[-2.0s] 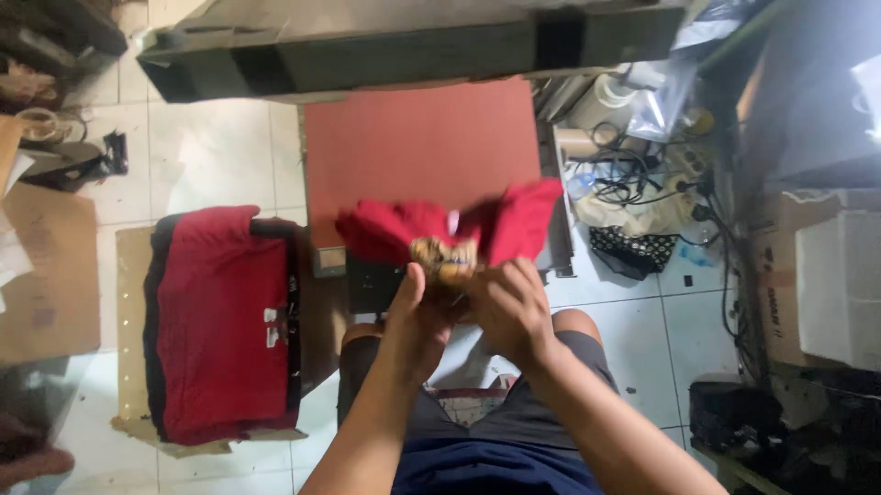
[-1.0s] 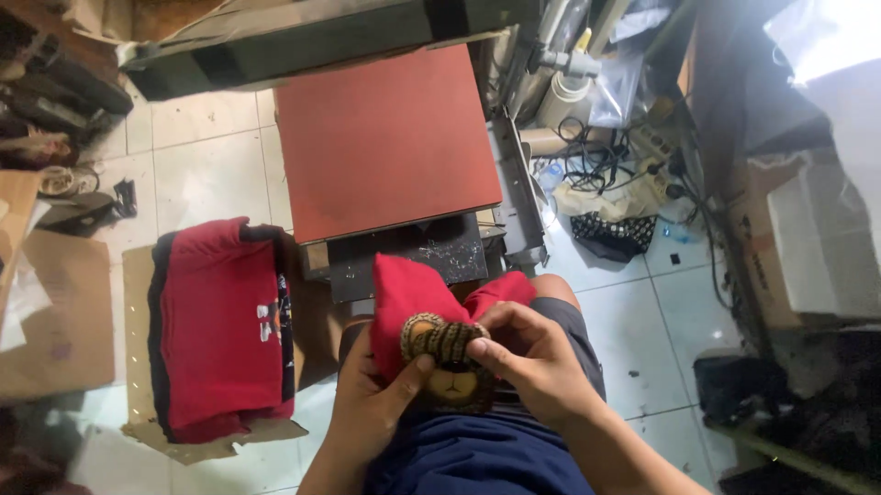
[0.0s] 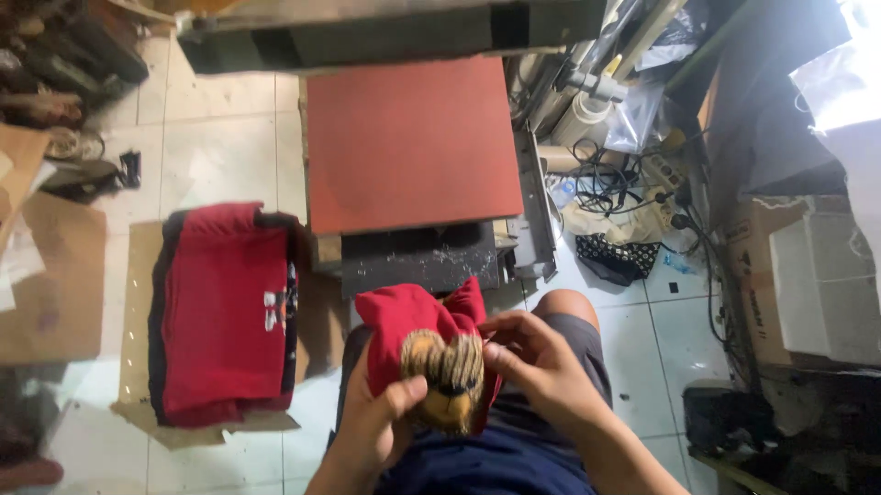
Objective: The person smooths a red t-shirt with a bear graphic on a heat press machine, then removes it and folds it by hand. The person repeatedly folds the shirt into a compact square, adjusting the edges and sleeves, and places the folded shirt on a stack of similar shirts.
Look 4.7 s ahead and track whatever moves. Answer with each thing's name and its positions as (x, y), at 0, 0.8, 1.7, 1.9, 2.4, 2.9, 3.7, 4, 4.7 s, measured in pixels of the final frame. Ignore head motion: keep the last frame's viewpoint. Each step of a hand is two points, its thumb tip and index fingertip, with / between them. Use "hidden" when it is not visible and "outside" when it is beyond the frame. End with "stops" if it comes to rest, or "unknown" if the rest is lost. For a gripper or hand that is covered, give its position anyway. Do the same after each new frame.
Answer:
red t-shirt with bear graphic: (429, 351) (427, 335) (502, 367) (492, 341) (489, 312) (459, 327) (469, 346) (472, 345) (468, 335)
left hand: (422, 387)/(414, 332) (407, 358)/(382, 306) (449, 305)/(460, 296) (421, 303)/(417, 290) (434, 315)/(445, 296) (413, 293)/(425, 270) (425, 328)/(433, 297) (418, 335)/(416, 331) (434, 343)/(431, 282)
right hand: (489, 352)/(483, 335) (494, 349)/(496, 340) (566, 341)/(554, 333) (570, 327)/(563, 315) (551, 336)/(548, 283) (497, 356)/(496, 320) (526, 347)/(522, 320) (532, 323)/(517, 281) (528, 316)/(519, 294)

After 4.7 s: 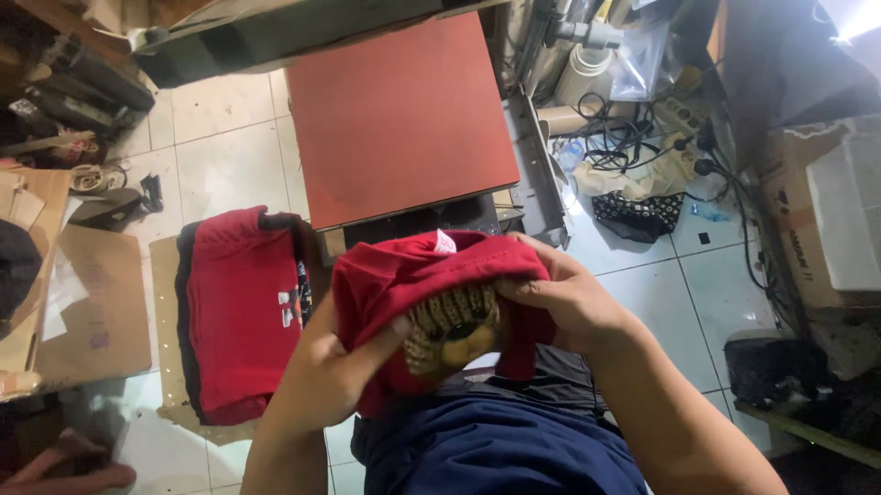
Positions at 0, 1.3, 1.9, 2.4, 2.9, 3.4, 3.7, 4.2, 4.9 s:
red t-shirt with bear graphic: (443, 313) (447, 319) (423, 288) (393, 312) (492, 315) (437, 318) (450, 310) (409, 294) (400, 297)
left hand: (406, 325)/(402, 266) (388, 284)/(402, 267) (378, 281)/(366, 250) (370, 270)/(356, 237) (438, 310)/(443, 284) (375, 299)/(390, 317) (405, 302)/(412, 290) (377, 299)/(351, 301) (355, 302)/(326, 303)
right hand: (503, 287)/(494, 266) (506, 259)/(494, 217) (478, 291)/(490, 231) (456, 305)/(463, 293) (495, 296)/(490, 301) (495, 287)/(504, 293) (486, 259)/(501, 249) (466, 287)/(471, 284) (475, 291)/(479, 283)

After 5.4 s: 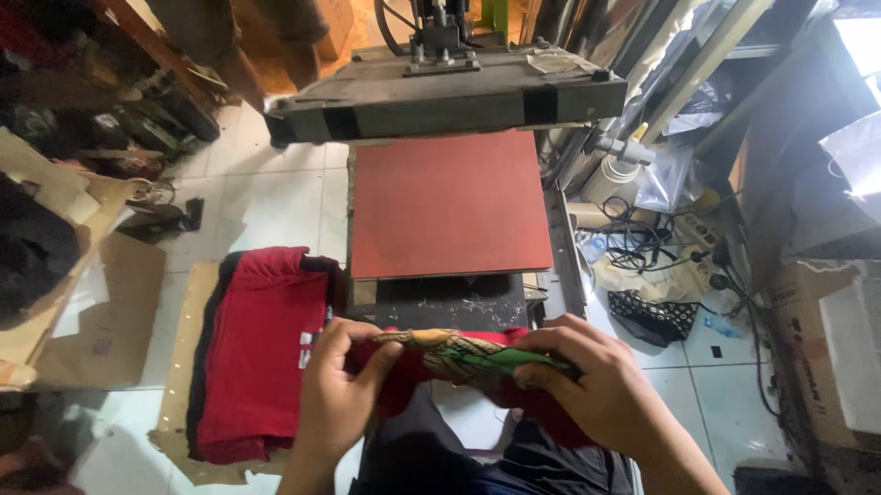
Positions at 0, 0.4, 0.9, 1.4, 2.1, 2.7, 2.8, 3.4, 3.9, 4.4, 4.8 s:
red t-shirt with bear graphic: (461, 363) (464, 351) (512, 374) (487, 374) (474, 385) (479, 391) (480, 387) (454, 352) (456, 365) (478, 385) (509, 376)
left hand: (394, 345)/(382, 341) (404, 352)/(398, 339) (469, 361)/(473, 353) (447, 360)/(453, 371) (458, 369)/(446, 378) (462, 381)/(459, 372) (440, 372)/(444, 366) (424, 361)/(408, 363) (419, 360)/(399, 361) (455, 366)/(442, 349) (480, 387)/(473, 387)
right hand: (522, 365)/(517, 349) (522, 365)/(525, 354) (513, 367)/(519, 358) (537, 362)/(540, 357) (530, 371)/(532, 363) (517, 373)/(519, 366) (533, 368)/(533, 361) (469, 414)/(469, 399) (454, 430)/(461, 436) (492, 398)/(498, 378) (542, 355)/(542, 351)

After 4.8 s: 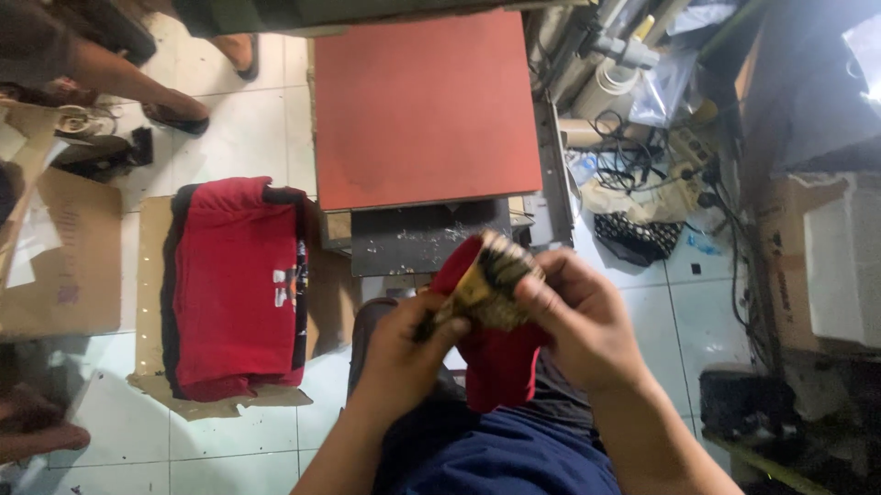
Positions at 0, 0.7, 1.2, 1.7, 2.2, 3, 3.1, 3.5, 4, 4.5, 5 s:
red t-shirt with bear graphic: (493, 309) (509, 314) (478, 300) (481, 297) (477, 295) (480, 301) (478, 304) (483, 303) (479, 309) (494, 293) (502, 273)
left hand: (462, 322)/(454, 322) (458, 375)/(454, 329) (457, 360)/(451, 363) (446, 371)/(452, 363) (427, 371)/(434, 355) (435, 351)/(423, 327) (444, 346)/(434, 327) (464, 346)/(452, 317) (453, 335)/(461, 317) (454, 349)/(460, 318) (441, 351)/(435, 334)
right hand: (529, 287)/(529, 283) (566, 275)/(565, 279) (540, 251)/(538, 249) (533, 247)/(528, 243) (538, 256)/(533, 252) (536, 272)/(523, 257) (533, 276)/(521, 262) (532, 276)/(519, 264) (529, 275)/(511, 256) (560, 250)/(547, 224) (603, 196)/(609, 185)

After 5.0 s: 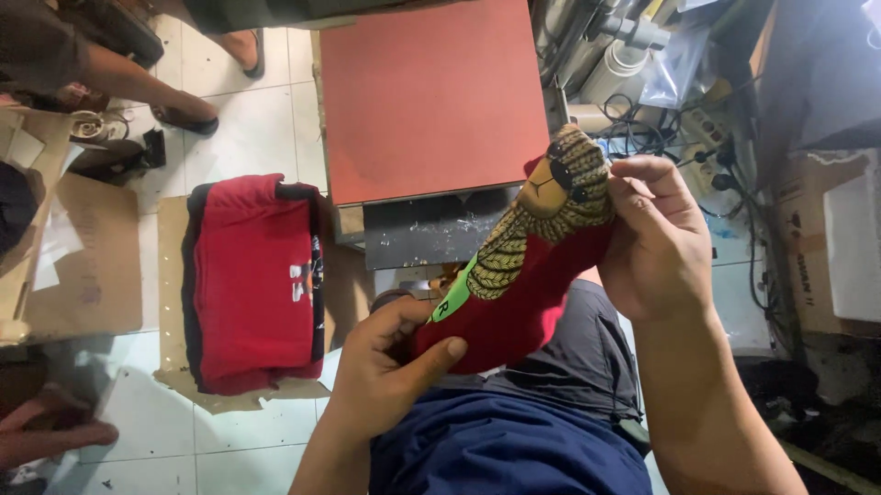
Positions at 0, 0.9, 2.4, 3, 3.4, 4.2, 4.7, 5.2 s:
red t-shirt with bear graphic: (516, 264) (505, 282) (499, 270) (432, 285) (412, 276) (423, 296) (428, 318) (420, 316)
left hand: (458, 342)/(451, 325) (491, 391)/(492, 387) (399, 265)/(420, 238) (385, 255)/(449, 242) (365, 251)/(424, 232) (353, 267)/(383, 249) (357, 285)/(383, 267) (353, 293)/(373, 296)
right hand: (615, 184)/(621, 173) (570, 231)/(562, 184) (618, 196)/(584, 197) (491, 294)/(479, 270) (456, 354)/(444, 326) (499, 304)/(489, 282) (490, 298)/(474, 273) (505, 288)/(518, 290)

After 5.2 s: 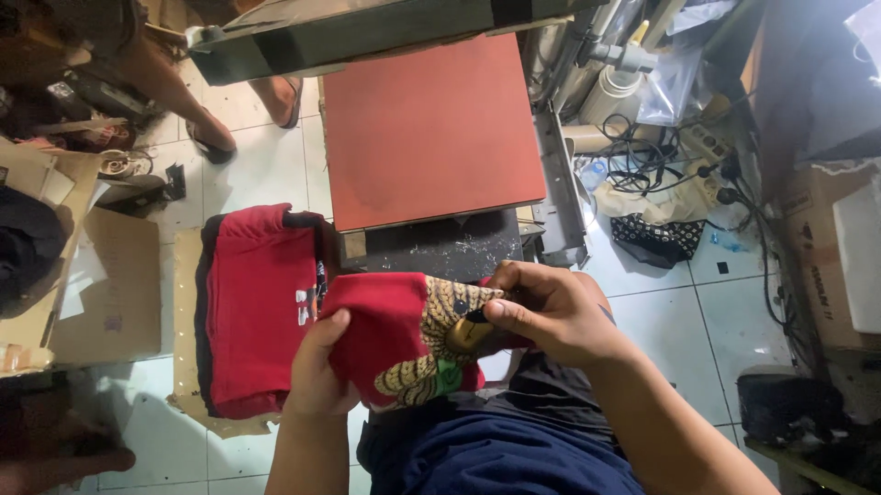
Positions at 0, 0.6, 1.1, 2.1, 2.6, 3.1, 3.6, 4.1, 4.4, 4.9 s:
red t-shirt with bear graphic: (410, 337) (404, 327) (456, 300) (485, 298) (470, 304) (443, 290) (457, 274) (438, 256) (429, 238) (419, 234)
left hand: (348, 316)/(367, 319) (360, 325)/(357, 296) (427, 323)/(428, 306) (443, 377)/(426, 346) (434, 278)/(434, 251) (434, 311)/(470, 286) (362, 265)/(372, 251) (270, 258)/(284, 232) (247, 215)/(235, 216) (208, 201)/(220, 196)
right hand: (489, 308)/(502, 310) (493, 314)/(497, 314) (455, 326)/(463, 314) (551, 312)/(536, 272) (524, 313)/(521, 293) (481, 335)/(461, 253) (521, 249)/(542, 233) (633, 188)/(592, 173) (610, 177)/(608, 157) (641, 138)/(646, 124)

